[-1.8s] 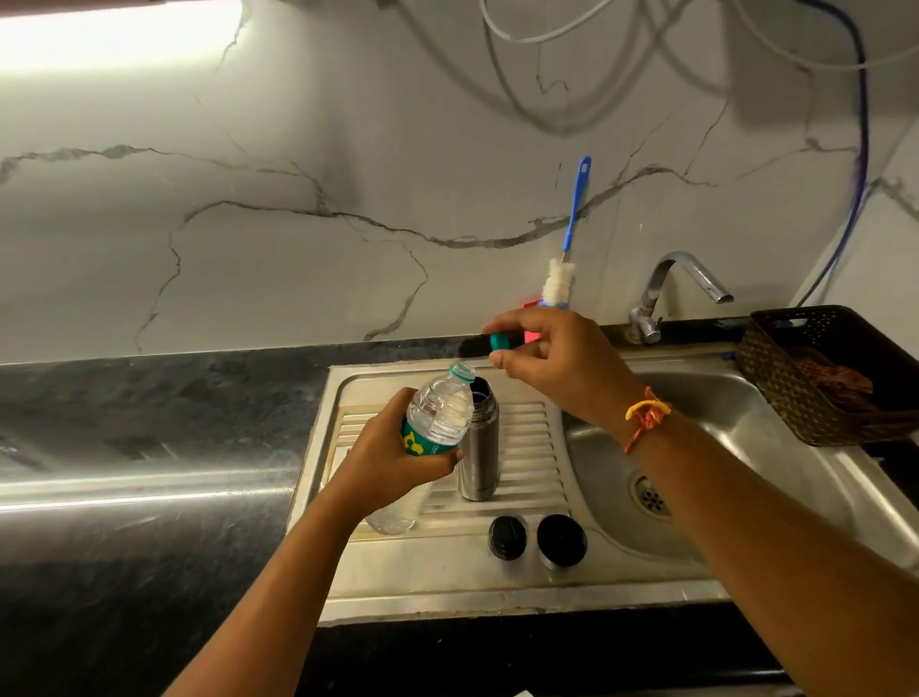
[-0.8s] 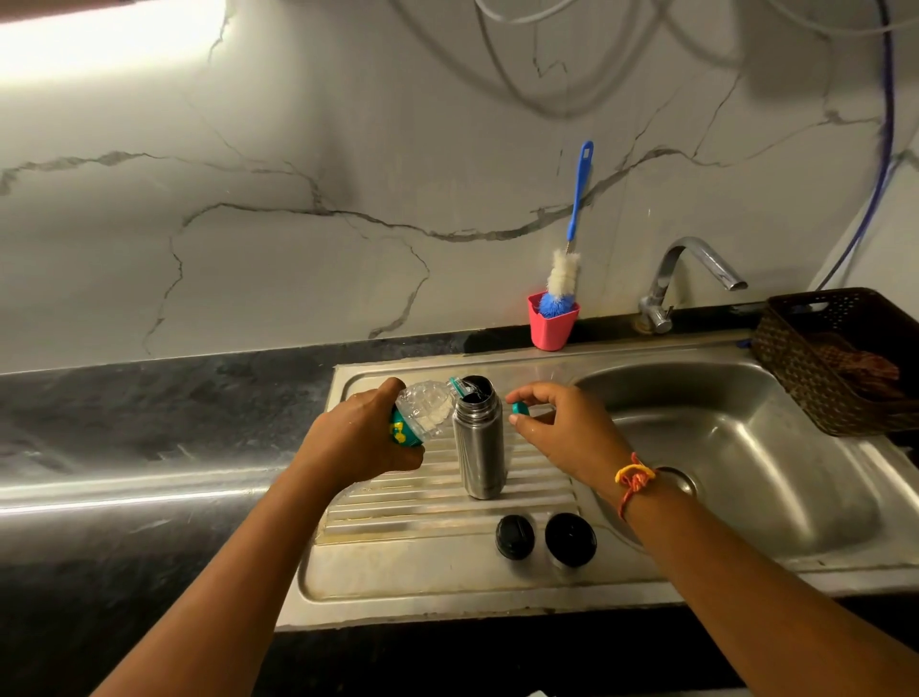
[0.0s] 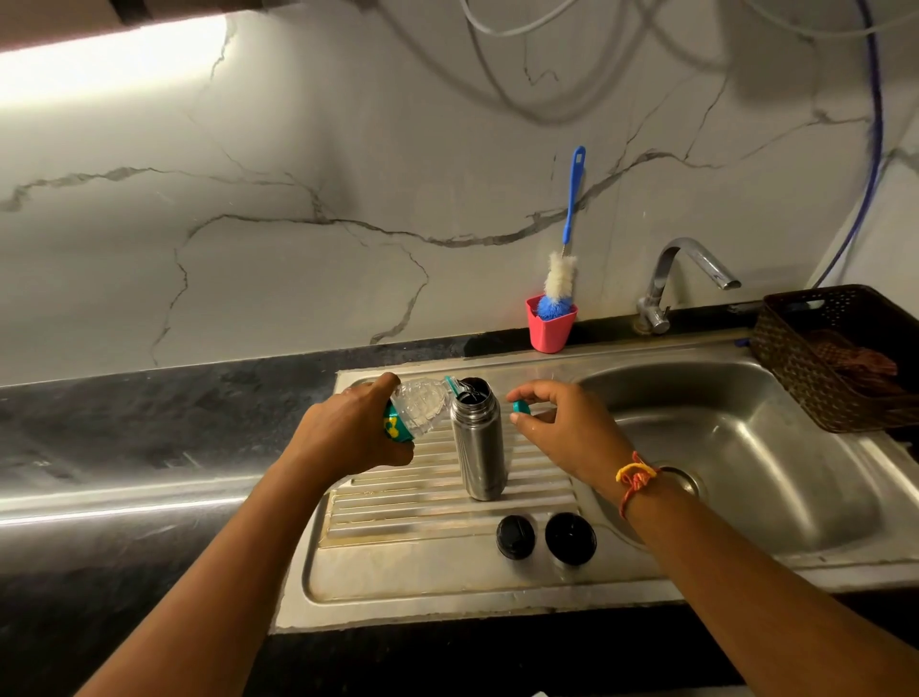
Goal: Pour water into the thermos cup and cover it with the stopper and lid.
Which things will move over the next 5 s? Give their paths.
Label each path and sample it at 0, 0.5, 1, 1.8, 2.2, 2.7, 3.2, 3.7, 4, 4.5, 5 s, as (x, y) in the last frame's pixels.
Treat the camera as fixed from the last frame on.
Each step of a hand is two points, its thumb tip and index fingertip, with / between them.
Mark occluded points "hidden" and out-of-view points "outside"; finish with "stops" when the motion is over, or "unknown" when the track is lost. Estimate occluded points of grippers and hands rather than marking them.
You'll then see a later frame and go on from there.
clear plastic water bottle: (382, 423) (377, 419) (373, 414) (367, 408) (366, 404) (363, 400) (361, 393) (360, 388) (361, 384) (357, 379) (356, 374)
left hand: (412, 441)/(399, 382) (407, 440)/(397, 375) (401, 434)/(396, 369) (395, 428)/(392, 361) (391, 425)/(392, 357) (388, 419)/(392, 352) (385, 413)/(391, 344) (384, 406)/(393, 339) (385, 403)/(394, 337) (378, 400)/(392, 333) (378, 393)/(392, 328)

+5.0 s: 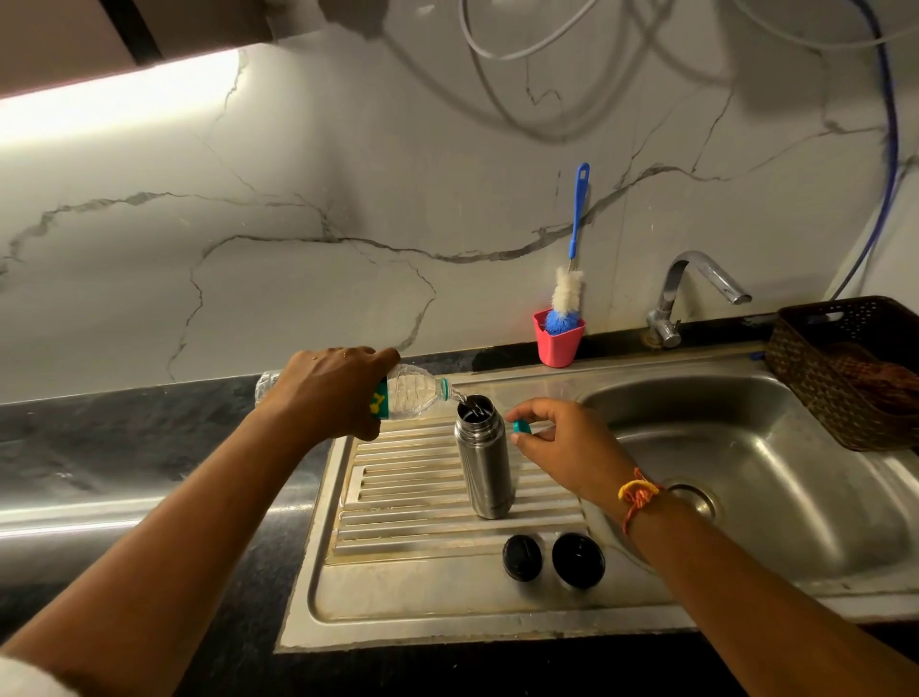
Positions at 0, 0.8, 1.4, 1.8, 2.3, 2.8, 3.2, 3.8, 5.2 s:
clear plastic water bottle: (359, 392) (360, 378) (365, 366) (379, 350) (389, 341) (388, 408) (377, 446) (375, 433) (448, 325)
teal bottle cap: (520, 427) (523, 430) (525, 430) (528, 432) (531, 432) (491, 394) (403, 418) (392, 414) (440, 286)
left hand: (381, 411)/(395, 346) (387, 396)/(410, 333) (395, 380)/(427, 328) (401, 367)/(445, 326) (411, 361)/(456, 322) (407, 439)/(396, 369) (400, 479)/(390, 411) (393, 460)/(384, 395) (462, 330)/(438, 313)
right hand: (517, 435)/(509, 415) (520, 440)/(509, 418) (521, 441)/(510, 418) (523, 444)/(513, 420) (529, 441)/(517, 420) (490, 410)/(491, 379) (427, 428)/(420, 395) (399, 404)/(418, 399) (519, 402)/(527, 407)

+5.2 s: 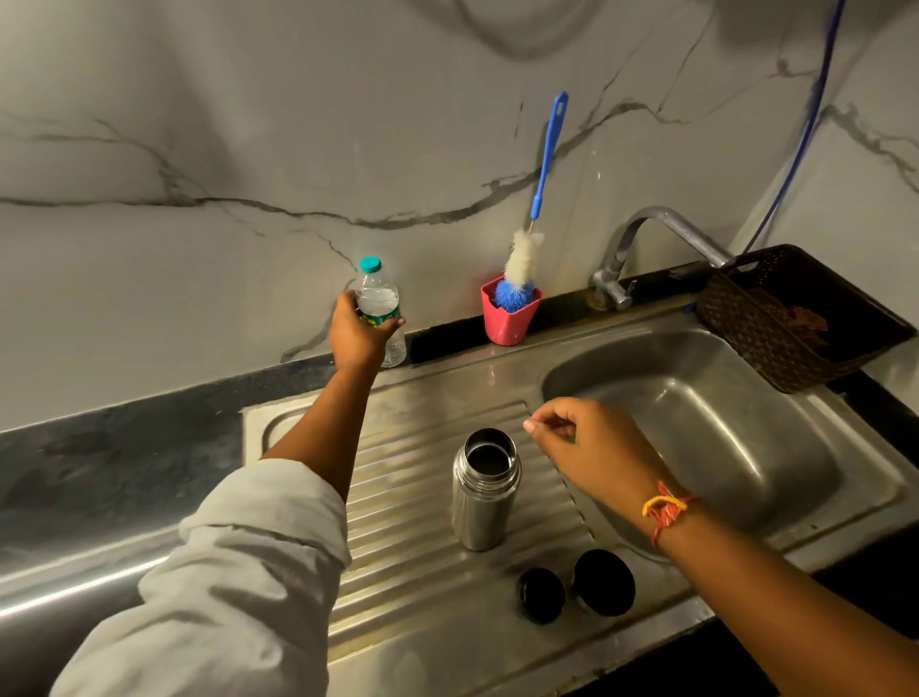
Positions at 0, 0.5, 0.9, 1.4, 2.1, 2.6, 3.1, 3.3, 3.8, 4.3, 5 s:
black thermos stopper: (540, 595) (540, 595) (540, 595) (540, 595) (541, 596) (563, 554) (540, 445) (510, 444) (487, 449) (483, 453) (477, 448)
left hand: (402, 319)/(364, 298) (402, 336)/(355, 314) (399, 357)/(349, 328) (448, 515)/(421, 488) (576, 616)/(538, 573) (582, 590)/(522, 534) (546, 531)/(436, 476) (537, 510)/(438, 459) (523, 497)/(470, 459) (523, 496)/(465, 456) (522, 493)/(463, 453)
right hand: (528, 421)/(534, 424) (517, 449)/(523, 447) (540, 464)/(534, 456) (569, 543)/(555, 516) (597, 606)/(561, 555) (589, 610)/(562, 527) (554, 482)/(534, 405) (519, 474)/(498, 406) (505, 479)/(471, 425) (498, 482)/(470, 430) (484, 487)/(476, 429)

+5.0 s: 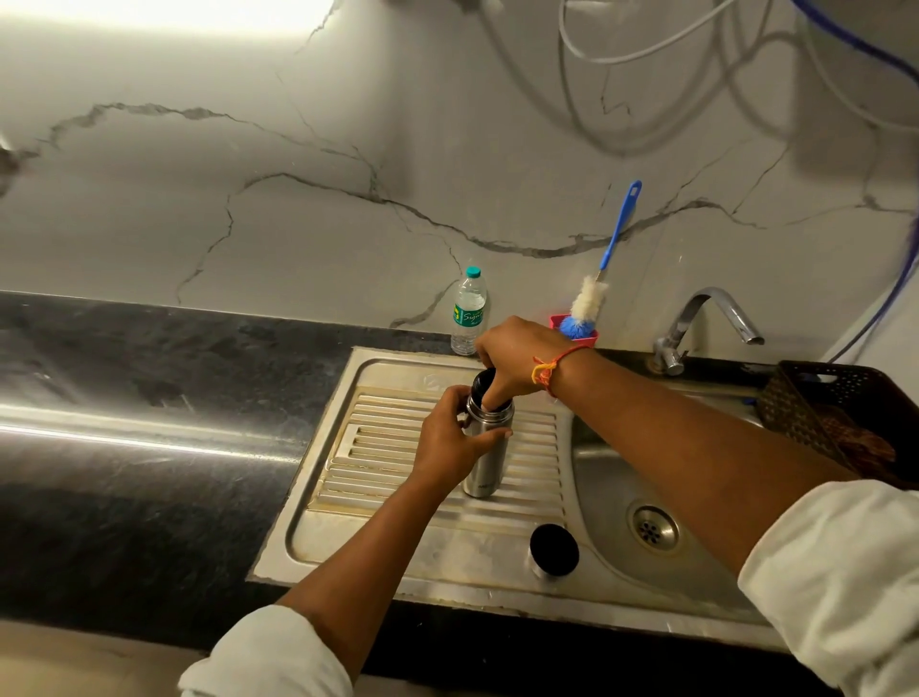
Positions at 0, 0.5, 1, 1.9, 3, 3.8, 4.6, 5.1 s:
black thermos stopper: (487, 388) (485, 383) (487, 384) (490, 383) (502, 398) stops
left hand: (508, 433)/(478, 394) (506, 435)/(481, 391) (508, 435)/(483, 395) (524, 438)/(484, 385) (527, 446)/(504, 408) (531, 440)/(503, 404) (528, 440)/(498, 406) (529, 432)/(500, 414)
right hand: (479, 407)/(490, 374) (464, 389)/(487, 367) (463, 376)/(496, 366) (469, 371)/(501, 378) (479, 412)/(494, 378) (476, 391)/(506, 376) (488, 423)/(497, 381) (477, 391)/(520, 395)

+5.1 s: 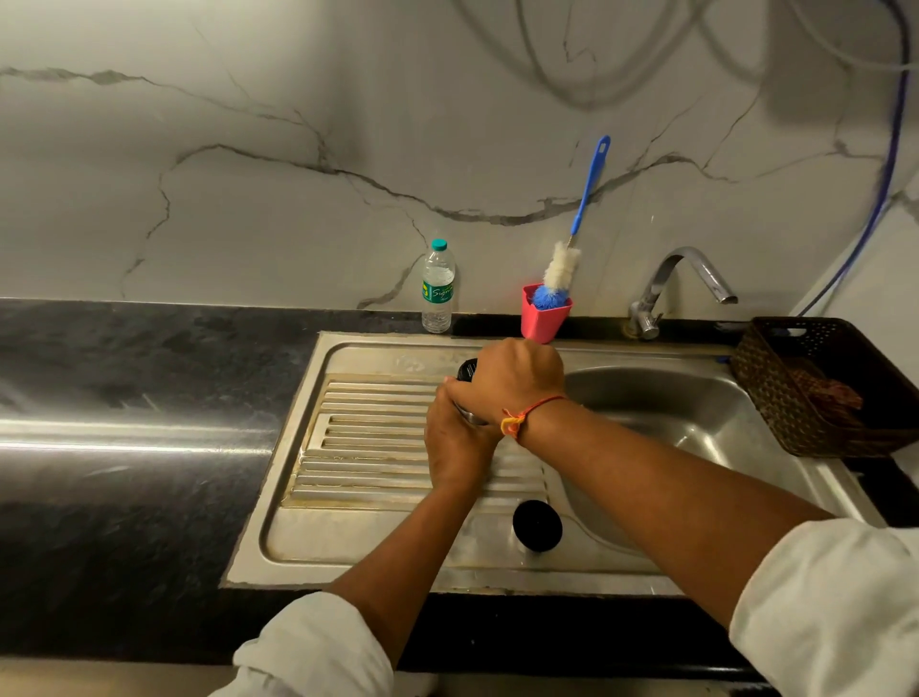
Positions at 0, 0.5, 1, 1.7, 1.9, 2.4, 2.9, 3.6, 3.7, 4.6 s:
steel thermos lid with black interior: (536, 527) (536, 527) (531, 526) (552, 387) (514, 358) (474, 385) (475, 382) (473, 385) (473, 385) (478, 393)
left hand: (505, 411)/(474, 394) (502, 451)/(434, 395) (469, 511)/(424, 452) (491, 459)/(444, 400) (500, 444)/(461, 390) (497, 429)/(467, 388) (496, 428)/(465, 388) (497, 427)/(466, 388) (496, 426)/(464, 386) (503, 431)/(476, 397)
right hand: (447, 373)/(494, 373) (474, 388)/(523, 415) (521, 563)/(519, 507) (554, 392)/(568, 368) (512, 370)/(518, 325) (475, 400)/(459, 356) (462, 397)/(460, 350) (456, 393)/(463, 353) (438, 371)/(481, 357) (444, 380)/(460, 351)

